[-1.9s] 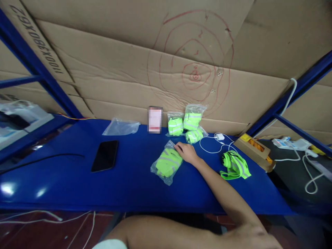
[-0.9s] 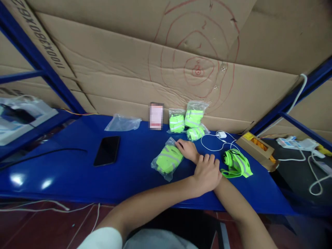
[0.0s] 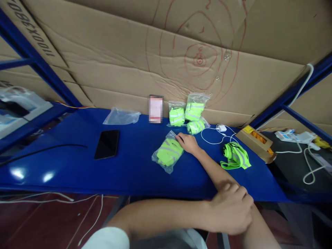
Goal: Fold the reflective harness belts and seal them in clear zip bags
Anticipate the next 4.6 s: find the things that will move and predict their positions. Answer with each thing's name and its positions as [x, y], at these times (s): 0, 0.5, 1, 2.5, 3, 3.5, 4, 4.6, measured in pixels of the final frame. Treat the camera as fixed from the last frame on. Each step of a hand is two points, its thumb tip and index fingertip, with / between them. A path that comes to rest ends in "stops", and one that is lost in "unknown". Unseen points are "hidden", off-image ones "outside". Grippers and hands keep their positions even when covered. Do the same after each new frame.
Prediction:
clear zip bag with folded neon harness: [168, 152] [168, 152] [167, 152] [215, 135] stops
neon reflective harness with black buckle: [236, 156] [236, 156] [236, 156] [236, 156] [236, 156] [233, 154] [210, 166] [179, 152]
empty clear zip bag: [121, 117] [121, 117] [121, 117] [127, 119] [129, 119] [129, 118] [127, 119] [127, 119]
left hand: [251, 212]/[245, 201] [217, 164]/[215, 161] [223, 183]/[221, 174] [117, 123]/[111, 116] [125, 122]/[114, 116] [127, 123]/[114, 116] [154, 127]/[154, 120] [177, 161]/[180, 137]
right hand: [176, 137]/[177, 139] [175, 136]/[177, 138] [176, 137]/[177, 138] [199, 133]/[199, 131] [213, 128]/[213, 124] [240, 145]/[246, 141] [209, 168]/[217, 155] [179, 152]/[179, 137]

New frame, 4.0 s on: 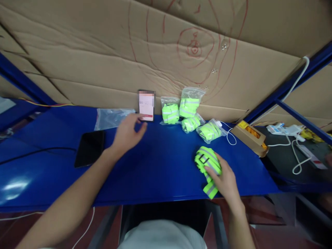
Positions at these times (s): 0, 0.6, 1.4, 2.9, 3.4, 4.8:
neon reflective harness with black buckle: [209, 166] [175, 153] [167, 146] [144, 162] [148, 166] [169, 165]
left hand: [146, 126]/[146, 118] [173, 161]/[176, 136] [175, 153]/[173, 142] [108, 170]/[127, 167] [172, 168]/[173, 155] [161, 167]/[171, 157]
right hand: [207, 167]/[214, 153] [175, 153]/[175, 136] [186, 140]/[180, 133] [166, 187]/[164, 162] [181, 170]/[181, 164] [204, 164]/[202, 153]

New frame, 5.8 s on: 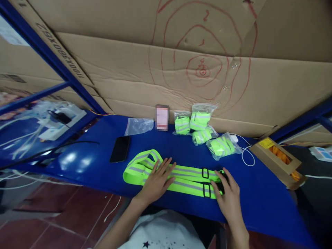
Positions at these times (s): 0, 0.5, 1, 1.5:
neon reflective harness with black buckle: [175, 177] [174, 171] [162, 169] [155, 165]
left hand: [173, 178]/[177, 164] [163, 166]/[167, 156] [143, 162]/[146, 152] [187, 178]/[196, 164]
right hand: [212, 183]/[214, 173] [214, 182]/[222, 166] [214, 168]/[224, 162] [202, 177]/[199, 162]

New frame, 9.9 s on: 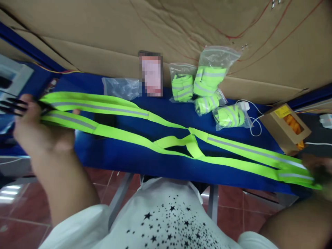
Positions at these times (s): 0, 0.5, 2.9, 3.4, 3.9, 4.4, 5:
neon reflective harness with black buckle: hidden [172, 139] [176, 143] [166, 143] [164, 148] [175, 148] [179, 146]

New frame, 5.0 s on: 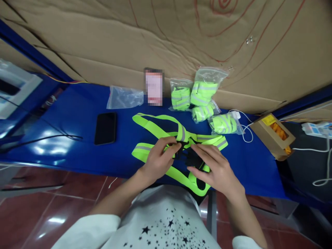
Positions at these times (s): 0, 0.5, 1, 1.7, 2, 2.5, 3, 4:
neon reflective harness with black buckle: [179, 149] [179, 148] [180, 148] [187, 150] [189, 147] [191, 139] [187, 127] [192, 127]
left hand: [168, 149]/[183, 145] [165, 145]/[180, 142] [173, 150]/[184, 147] [187, 148]/[190, 124] [181, 151]/[192, 125] [194, 129]/[193, 140] [201, 114]/[197, 96] [204, 132]/[212, 123]
right hand: [191, 168]/[191, 147] [190, 165]/[189, 146] [186, 164]/[189, 140] [219, 169]/[209, 119] [215, 135]/[200, 129] [210, 140]/[204, 135] [205, 102]/[194, 96] [198, 115]/[194, 103]

